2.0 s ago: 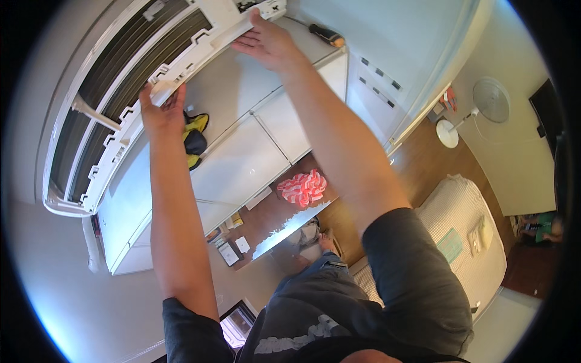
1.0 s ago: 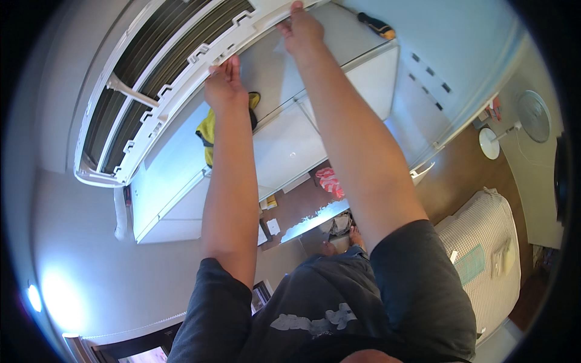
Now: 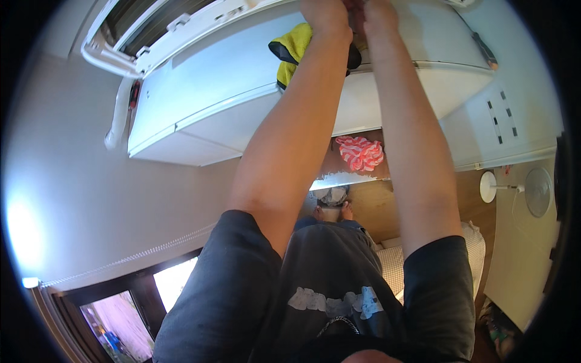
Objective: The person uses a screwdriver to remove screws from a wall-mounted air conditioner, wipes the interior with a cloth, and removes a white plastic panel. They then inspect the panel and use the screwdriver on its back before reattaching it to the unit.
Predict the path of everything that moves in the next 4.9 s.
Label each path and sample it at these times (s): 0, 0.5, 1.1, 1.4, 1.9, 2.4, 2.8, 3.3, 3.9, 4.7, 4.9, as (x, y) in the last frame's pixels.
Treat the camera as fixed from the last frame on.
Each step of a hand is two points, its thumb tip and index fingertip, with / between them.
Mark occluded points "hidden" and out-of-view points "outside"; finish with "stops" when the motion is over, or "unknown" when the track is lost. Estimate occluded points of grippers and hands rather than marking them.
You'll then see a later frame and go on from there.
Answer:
yellow cloth with black trim: (295, 50) (295, 50) (287, 63) (277, 40) (278, 39) (279, 40) (285, 57) stops
left hand: outside (218, 18)/(217, 14) (176, 41)/(187, 33) (186, 36)/(191, 32) (162, 84)/(152, 83) (157, 86)/(156, 84) (151, 94)/(153, 89) (199, 205)/(203, 202) (219, 213)/(223, 212) (231, 214)/(235, 213) (237, 211)/(241, 210)
right hand: outside outside (273, 52)/(281, 37) (258, 63)/(254, 52) (257, 57)/(257, 52) (264, 51)/(264, 46) (211, 72)/(206, 69) (144, 104)/(148, 100) (144, 95)/(144, 71) (166, 92)/(165, 78) (176, 101)/(175, 90)

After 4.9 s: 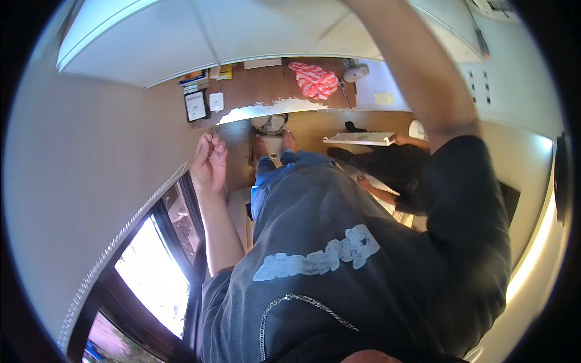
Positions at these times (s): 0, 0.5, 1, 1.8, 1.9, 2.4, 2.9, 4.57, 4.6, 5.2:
black and orange screwdriver: (489, 40) (489, 40) (489, 40) (500, 129) (490, 149) (479, 147) (494, 105) (489, 55) stops
left hand: (203, 141)/(208, 139) (206, 155)/(211, 154) (240, 132)/(245, 129) (420, 45)/(421, 48) (447, 43)/(446, 48) (482, 63)/(479, 66) (483, 26)/(484, 29) (491, 29)/(490, 35) stops
right hand: outside (338, 184)/(334, 186) (453, 91)/(457, 89) (496, 139)/(502, 138) (487, 157)/(494, 157) (473, 156)/(483, 158) (493, 113)/(495, 113) (498, 72)/(492, 72) (496, 71)/(488, 70) (496, 69)/(488, 62)

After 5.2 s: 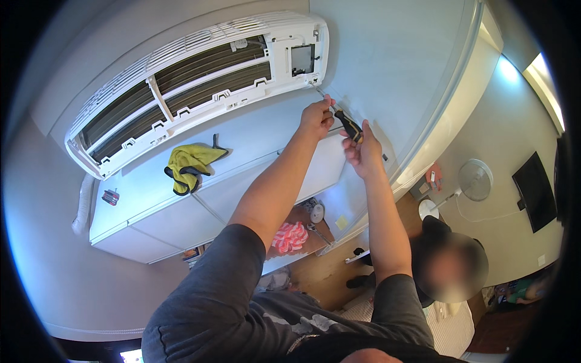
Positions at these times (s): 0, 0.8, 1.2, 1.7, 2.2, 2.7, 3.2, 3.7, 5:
black and orange screwdriver: (344, 121) (339, 118) (329, 115) (343, 113) (337, 169) (210, 248) (194, 244) (179, 246) (130, 198)
small metal screw: hidden hidden hidden hidden hidden (165, 219) (141, 226) (137, 218) (109, 175)
left hand: (328, 95)/(332, 100) (323, 92)/(326, 97) (312, 91)/(313, 93) (324, 111)/(334, 118) (253, 221)/(260, 219) (149, 209)/(156, 204) (130, 221)/(139, 214) (129, 217)/(137, 206) (124, 165)/(128, 160)
right hand: (348, 128)/(345, 129) (349, 124)/(343, 128) (338, 125)/(353, 112) (343, 124)/(347, 123) (343, 179)/(352, 169) (221, 260)/(223, 244) (201, 252)/(207, 236) (186, 256)/(187, 242) (127, 232)/(115, 230)

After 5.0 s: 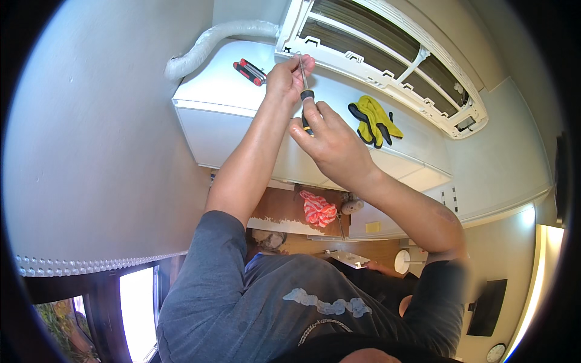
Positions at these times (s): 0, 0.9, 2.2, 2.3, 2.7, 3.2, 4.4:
black and orange screwdriver: (308, 100) (292, 100) (292, 111) (289, 110) (284, 115) (281, 105) (299, 91)
left hand: (294, 58)/(301, 57) (292, 73)/(301, 83) (295, 69)/(296, 78) (292, 67)/(294, 75) (289, 64)/(295, 74) (288, 64)/(293, 72) (297, 61)/(300, 73)
right hand: (311, 137)/(302, 124) (302, 101)/(281, 108) (308, 105)/(288, 106) (307, 103)/(290, 106) (297, 106)/(281, 113) (296, 97)/(279, 97) (308, 87)/(293, 84)

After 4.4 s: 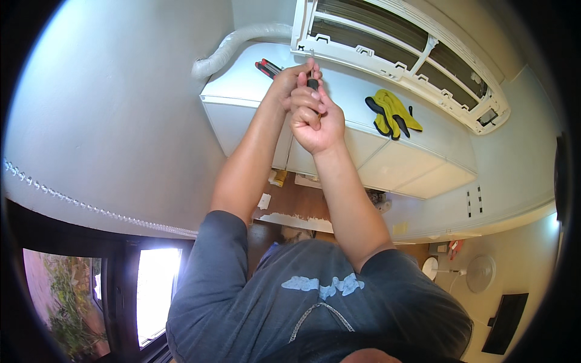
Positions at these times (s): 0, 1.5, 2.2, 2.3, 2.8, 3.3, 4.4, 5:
yellow cloth with black trim: (392, 113) (392, 113) (392, 113) (392, 113) (392, 113) (393, 111) (386, 75) (445, 118)
black and orange screwdriver: (312, 85) (305, 88) (312, 81) (305, 95) (307, 90) (448, 144) (443, 135) (442, 134)
left hand: (311, 58)/(314, 69) (314, 56)/(315, 65) (314, 53)/(315, 62) (314, 55)/(315, 63) (309, 53)/(312, 65) (400, 127)/(401, 115) (388, 69)/(391, 65) (443, 124)/(446, 109)
right hand: (318, 80)/(302, 77) (306, 81)/(293, 86) (324, 69)/(312, 69) (316, 79)/(295, 84) (323, 90)/(311, 91) (445, 147)/(447, 145) (445, 139)/(447, 136) (459, 146)/(464, 140)

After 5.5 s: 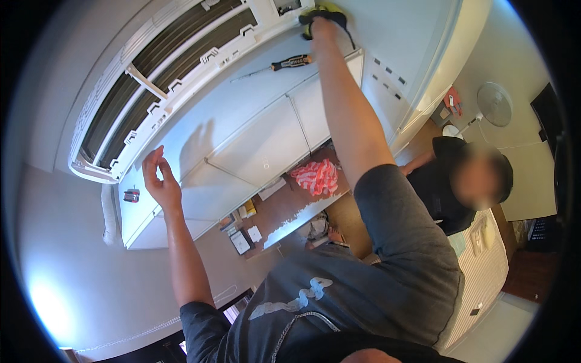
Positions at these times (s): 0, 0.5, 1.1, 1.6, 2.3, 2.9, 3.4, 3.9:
yellow cloth with black trim: (324, 20) (303, 28) outside outside outside (248, 6) outside outside
left hand: (162, 159)/(160, 146) (172, 160)/(173, 146) (174, 163)/(177, 153) (174, 164)/(177, 156) (177, 163)/(180, 156) (176, 166)/(177, 160) (179, 166)/(180, 161) (175, 170)/(176, 163)
right hand: (310, 17)/(307, 15) (288, 32)/(286, 32) outside outside outside (239, 17)/(236, 14) outside outside

